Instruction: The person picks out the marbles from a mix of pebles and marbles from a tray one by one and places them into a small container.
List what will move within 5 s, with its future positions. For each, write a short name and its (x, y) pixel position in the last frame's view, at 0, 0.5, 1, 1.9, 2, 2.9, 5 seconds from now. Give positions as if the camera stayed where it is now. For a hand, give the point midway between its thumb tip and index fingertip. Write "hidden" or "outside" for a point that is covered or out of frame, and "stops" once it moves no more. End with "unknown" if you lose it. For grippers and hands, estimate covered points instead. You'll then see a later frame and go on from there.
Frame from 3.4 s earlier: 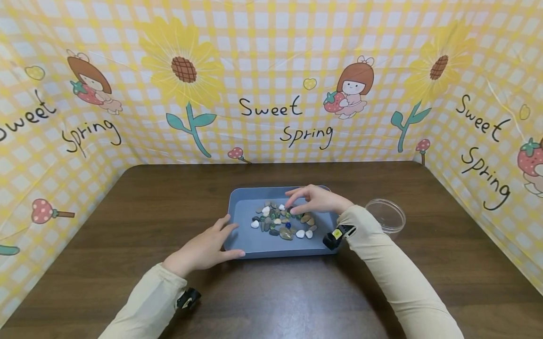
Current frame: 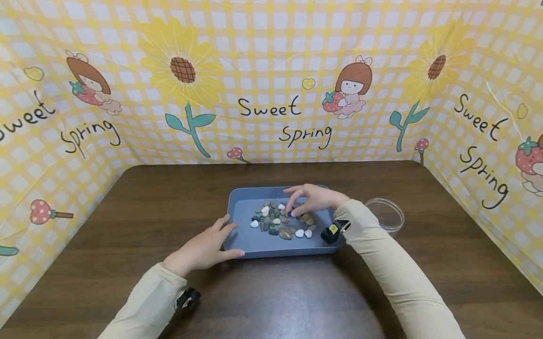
dark blue marble: (289, 214) (292, 209) (297, 206) (308, 202) (310, 202) (327, 201) (371, 202)
right hand: (281, 213) (284, 209) (288, 205) (299, 202) (302, 202) (317, 202) (360, 203)

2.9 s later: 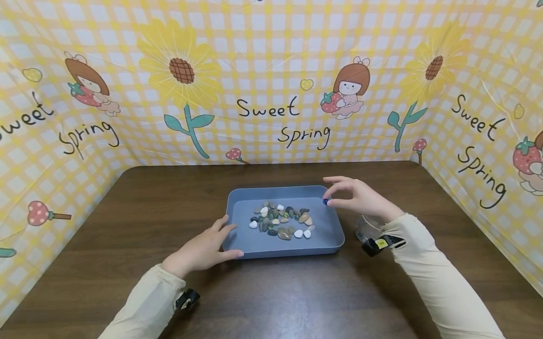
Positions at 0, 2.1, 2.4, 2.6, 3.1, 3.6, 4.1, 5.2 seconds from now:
dark blue marble: (326, 202) (370, 202) (371, 203) (372, 204) (374, 205) (374, 205) hidden hidden
right hand: (316, 202) (359, 203) (361, 204) (362, 204) (363, 205) (364, 206) (364, 204) (322, 189)

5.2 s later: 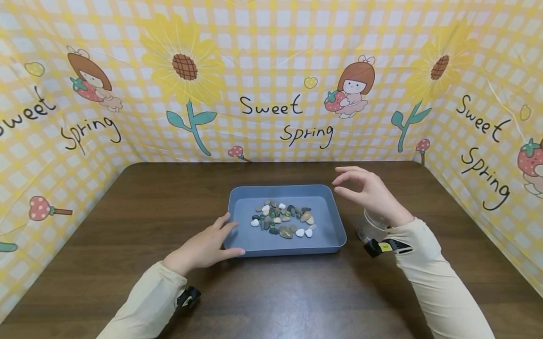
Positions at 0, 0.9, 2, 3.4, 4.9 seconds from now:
right hand: (325, 188) (299, 191) (290, 196) (288, 213) (290, 215)

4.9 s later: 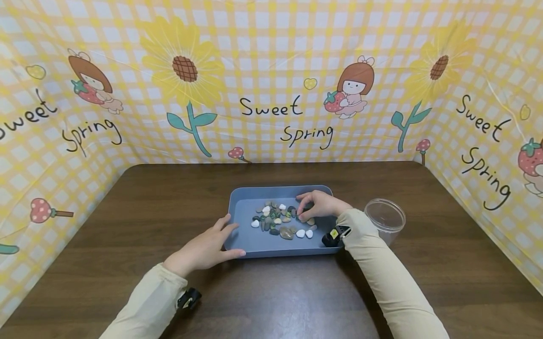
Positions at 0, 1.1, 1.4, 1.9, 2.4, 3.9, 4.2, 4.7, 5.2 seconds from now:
clear greenish marble: (299, 217) (298, 215) (296, 210) (296, 205) (298, 201) (316, 197) (320, 197) (329, 197) (336, 198)
right hand: (290, 216) (289, 214) (288, 210) (288, 205) (290, 202) (307, 198) (311, 198) (320, 197) (327, 198)

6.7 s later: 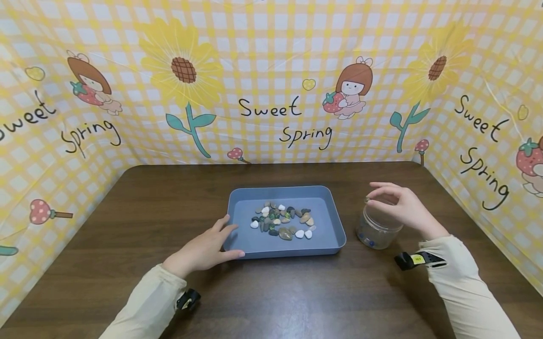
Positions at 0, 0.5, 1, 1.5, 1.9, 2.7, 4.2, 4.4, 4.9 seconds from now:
right hand: (357, 201) (362, 204) (362, 207) (360, 208) (360, 207) (341, 196) (288, 192) (285, 192) (280, 197)

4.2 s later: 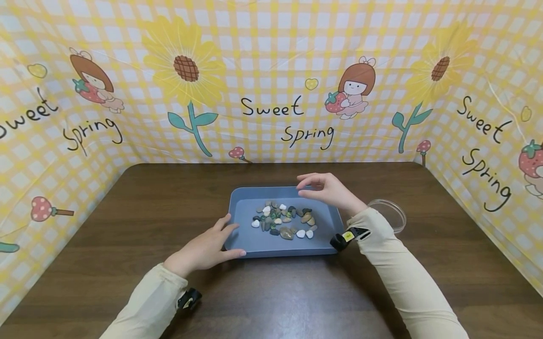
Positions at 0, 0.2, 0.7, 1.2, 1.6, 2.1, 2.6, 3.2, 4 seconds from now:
right hand: (289, 191) (286, 191) (282, 197) (280, 205) (280, 209) (281, 213) (281, 215) (280, 212) (283, 205)

